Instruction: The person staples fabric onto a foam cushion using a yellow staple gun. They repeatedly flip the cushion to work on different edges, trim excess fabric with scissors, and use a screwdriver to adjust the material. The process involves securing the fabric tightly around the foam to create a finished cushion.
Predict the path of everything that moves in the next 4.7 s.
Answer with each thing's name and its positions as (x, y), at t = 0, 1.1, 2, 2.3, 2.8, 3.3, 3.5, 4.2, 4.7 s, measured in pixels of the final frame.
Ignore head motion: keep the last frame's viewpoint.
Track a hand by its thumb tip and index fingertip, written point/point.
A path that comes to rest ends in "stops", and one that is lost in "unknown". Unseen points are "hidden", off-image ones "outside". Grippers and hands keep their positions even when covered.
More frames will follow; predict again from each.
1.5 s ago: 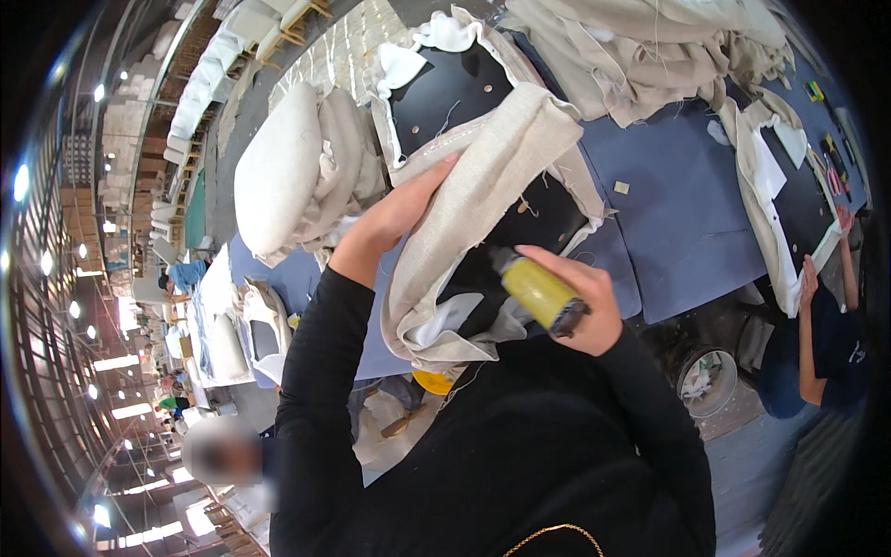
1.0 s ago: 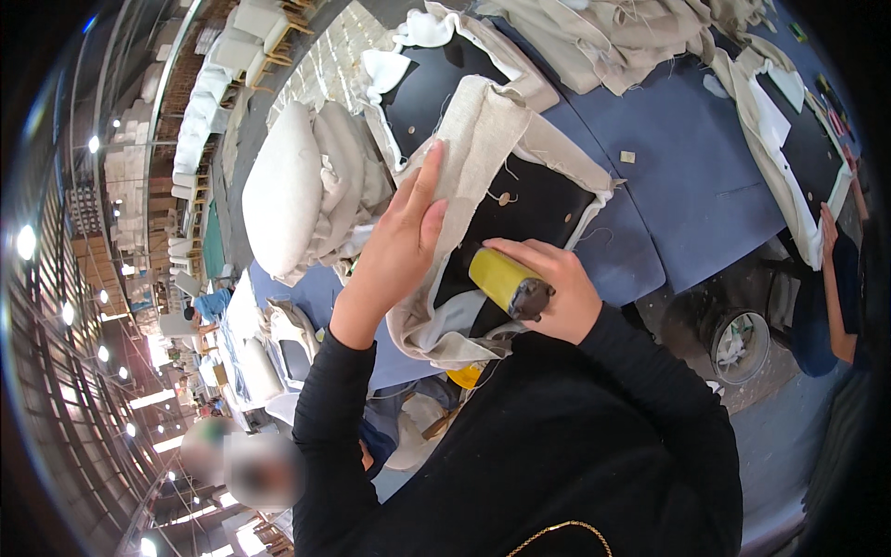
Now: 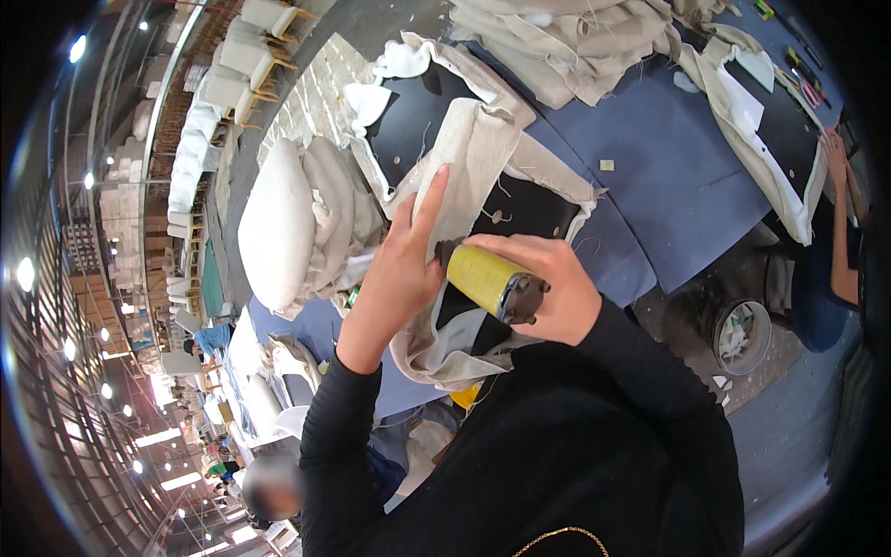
beige fabric seat cushion with black backing: (477, 223) (481, 221) (482, 221) (484, 229) (492, 349) (500, 368) (528, 280) (546, 256) (527, 273)
yellow staple gun: (490, 280) (496, 295) (503, 312) (494, 322) (673, 204) (673, 212) (672, 215) (672, 229) (672, 229)
left hand: (437, 256)/(444, 167) (439, 263)/(439, 188) (446, 276)/(446, 190) (452, 286)/(444, 192) (441, 410)/(411, 360) (430, 403)/(410, 384) (454, 364)/(445, 349) (434, 327)/(429, 309) (455, 334)/(461, 315)
right hand: (504, 310)/(470, 239) (501, 313)/(479, 244) (509, 319)/(485, 255) (504, 333)/(481, 273) (670, 220)/(668, 186) (586, 244)/(553, 231) (609, 246)/(588, 198) (634, 231)/(639, 232) (629, 217)/(632, 223)

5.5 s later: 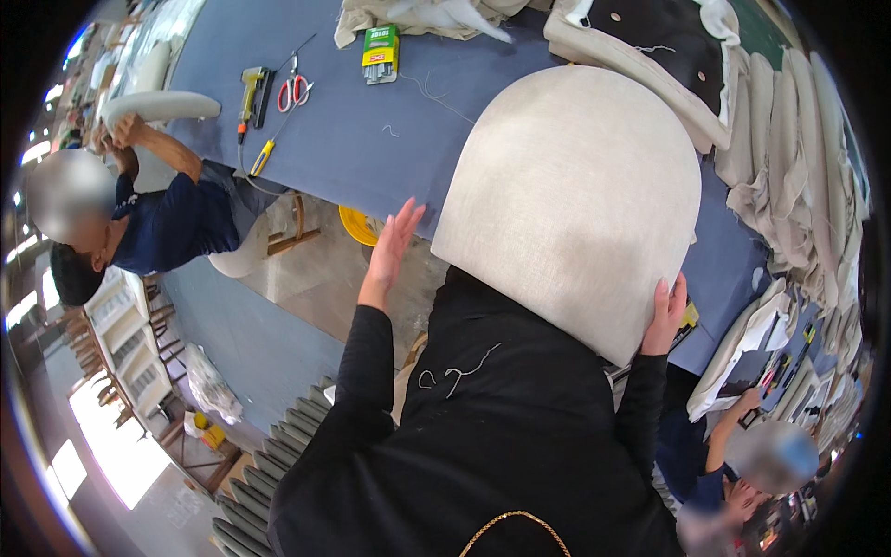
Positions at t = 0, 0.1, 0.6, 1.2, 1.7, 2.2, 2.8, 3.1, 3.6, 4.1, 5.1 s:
beige fabric seat cushion with black backing: (571, 206) (571, 204) (565, 194) (567, 194) (700, 280) (713, 320) (747, 321) (745, 330) (751, 334) (763, 337) (769, 343)
red and white handled scissors: (536, 175) (536, 175) (536, 175) (536, 175) (536, 175) (521, 173) (606, 267) (669, 331) (688, 346) (699, 337) (698, 337)
left hand: (390, 216)/(413, 202) (392, 183)/(418, 168) (424, 187)/(444, 179) (483, 158)/(471, 146) (615, 129)/(610, 154) (496, 186)/(495, 166) (595, 287)/(584, 266) (627, 329)/(643, 308) (650, 338)/(679, 311) (664, 327)/(694, 303) (656, 325)/(684, 301)
right hand: (662, 280)/(667, 265) (659, 282)/(665, 267) (617, 295)/(641, 285) (637, 254)/(653, 248) (736, 449)/(748, 424) (731, 361)/(778, 378) (771, 353)/(803, 318) (760, 368)/(767, 366) (759, 367)/(770, 369) (762, 364)/(773, 364) (790, 352)/(793, 344)

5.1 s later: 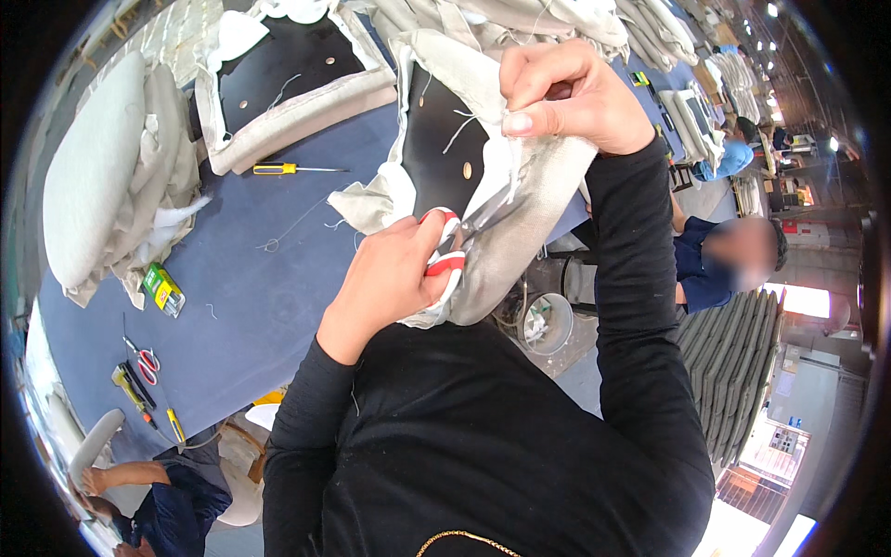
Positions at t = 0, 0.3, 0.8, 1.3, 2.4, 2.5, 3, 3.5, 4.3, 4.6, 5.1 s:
beige fabric seat cushion with black backing: (476, 167) (485, 178) (488, 167) (475, 158) (471, 163) (471, 162) (476, 163) (490, 164) (549, 214) (468, 216) (512, 204)
red and white handled scissors: (459, 234) (459, 224) (483, 205) (480, 205) (483, 223) (484, 222) (477, 256) (479, 264) (367, 285) stops
small beige fabric scrap: hidden hidden hidden hidden hidden hidden hidden (500, 176) (518, 63) (503, 231) hidden
left hand: (443, 261)/(439, 223) (447, 253)/(434, 214) (464, 231)/(465, 193) (464, 222)/(465, 190) (465, 253)/(454, 223) (464, 252)/(449, 228) (462, 283)/(451, 269) (479, 298)/(465, 291) (332, 197)/(319, 165) (393, 125)/(426, 109) (488, 113)/(485, 116)
right hand: (505, 139)/(507, 129) (520, 154)/(517, 140) (520, 159)/(518, 148) (507, 155)/(511, 144) (498, 151)/(505, 142) (497, 153)/(504, 143) (493, 159)/(506, 149) (485, 159)/(498, 152) (561, 76)/(537, 77) (517, 233)/(507, 232) (564, 248)/(570, 215)

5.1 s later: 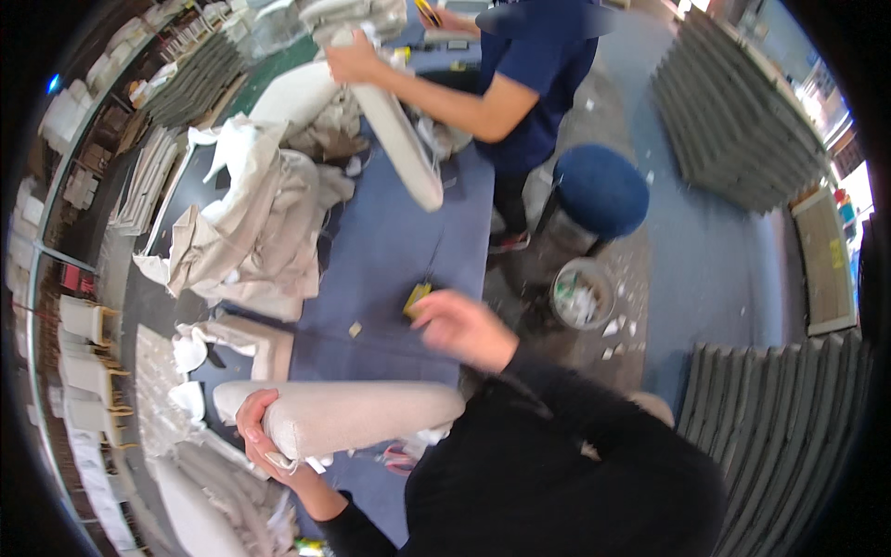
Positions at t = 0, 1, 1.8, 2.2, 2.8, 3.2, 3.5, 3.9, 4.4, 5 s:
beige fabric seat cushion with black backing: (341, 415) (271, 377) (282, 467) (277, 473) (274, 448) (274, 428) (262, 412) (250, 391) (247, 387) (254, 381)
left hand: (253, 433)/(270, 400) (290, 387)/(278, 378) (318, 458)/(251, 437) (276, 448)/(253, 417) (258, 410)/(240, 386) (260, 408)/(251, 382) (251, 393)/(253, 365) (236, 370)/(233, 348) (246, 368)/(231, 344) (249, 362)/(234, 343)
right hand: (435, 352)/(419, 314) (296, 350)/(265, 314) (328, 469)/(244, 397) (277, 446)/(242, 423) (280, 425)/(279, 403) (277, 417)/(287, 404) (270, 409)/(285, 384) (263, 386)/(271, 374) (260, 366)/(268, 367) (264, 372)/(269, 364)

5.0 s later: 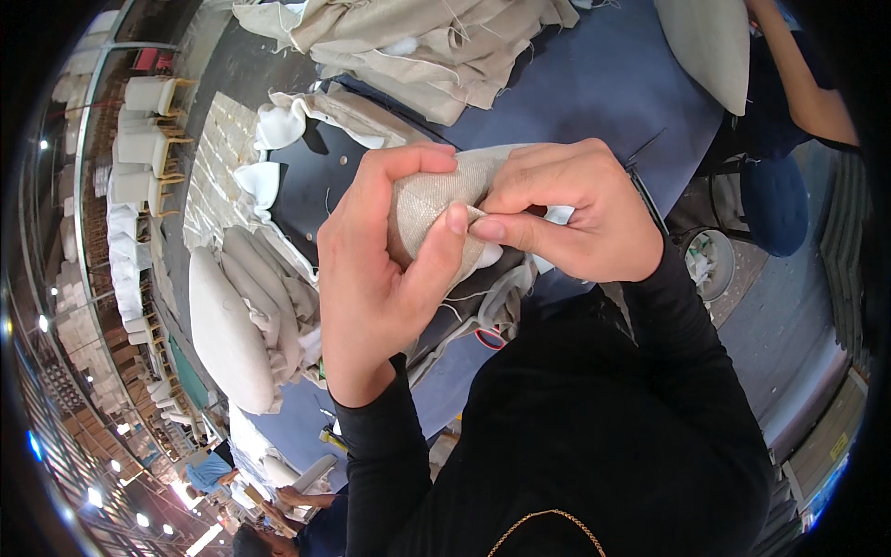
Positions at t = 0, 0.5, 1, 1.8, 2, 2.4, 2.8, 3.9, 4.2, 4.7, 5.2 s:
beige fabric seat cushion with black backing: (452, 244) (467, 241) (502, 248) (541, 253) (554, 254) (564, 255) (531, 289) (504, 310) (476, 300) (504, 383) (565, 319)
yellow staple gun: hidden hidden (623, 194) (713, 185) (686, 188) (688, 208) (675, 202) (633, 228) (626, 232) stops
red and white handled scissors: (489, 337) (489, 337) (489, 337) (489, 337) (489, 337) (489, 337) (489, 337) (489, 337) (489, 337) (489, 337) (483, 304)
left hand: (455, 207)/(435, 161) (489, 231)/(458, 178) (519, 137)/(471, 99) (591, 122)/(557, 57) (593, 132)/(569, 63) (594, 146)/(580, 72) (545, 224)/(485, 129) (376, 341)/(385, 324) (334, 379)/(356, 345) (473, 393)/(460, 326) (504, 304)/(496, 310)
right hand: (482, 236)/(491, 223) (505, 230)/(511, 233) (608, 196)/(609, 176) (673, 197)/(668, 165) (654, 215)/(655, 182) (658, 233)/(667, 191) (651, 219)/(650, 196) (650, 235)/(648, 196) (652, 196)/(653, 183) (522, 371)/(551, 340) (729, 300)/(690, 174)

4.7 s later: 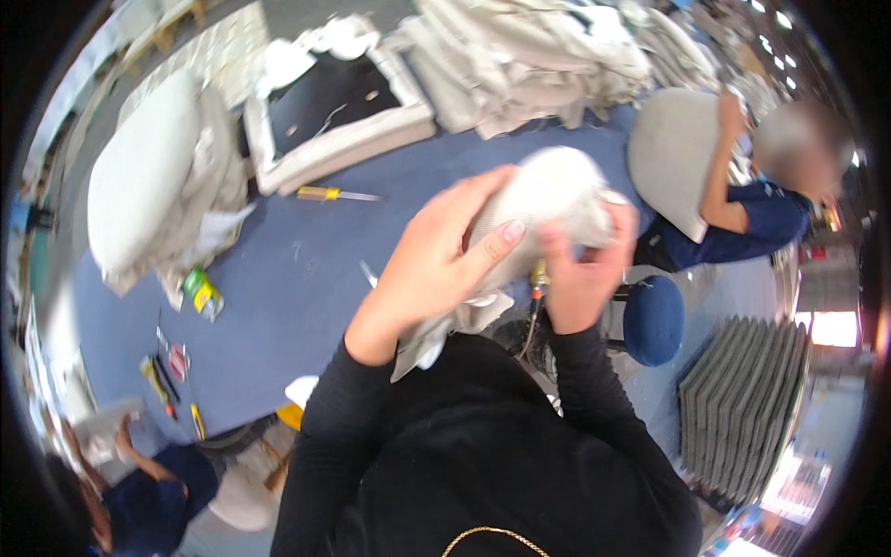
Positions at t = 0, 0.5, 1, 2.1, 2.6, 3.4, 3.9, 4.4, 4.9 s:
beige fabric seat cushion with black backing: (522, 237) (536, 252) (525, 201) (519, 200) (525, 213) (535, 219) (546, 215) stops
red and white handled scissors: (370, 276) (395, 282) (494, 333) (526, 287) (536, 300) (543, 295) (527, 298) (509, 301) (497, 303)
left hand: (505, 226)/(500, 182) (411, 293)/(396, 299) (511, 394)/(513, 364) (530, 324)/(528, 300) (536, 356)/(537, 330) (536, 338)/(538, 312) (521, 336)/(526, 313) (511, 347)/(517, 322) (492, 346)/(500, 319)
right hand: (547, 223)/(589, 190) (677, 207)/(655, 166) (594, 157)/(560, 164) (602, 183)/(571, 172) (612, 214)/(595, 203) (616, 242)/(600, 228) (601, 252)/(595, 227) (610, 237)/(589, 244) (606, 253)/(587, 257)

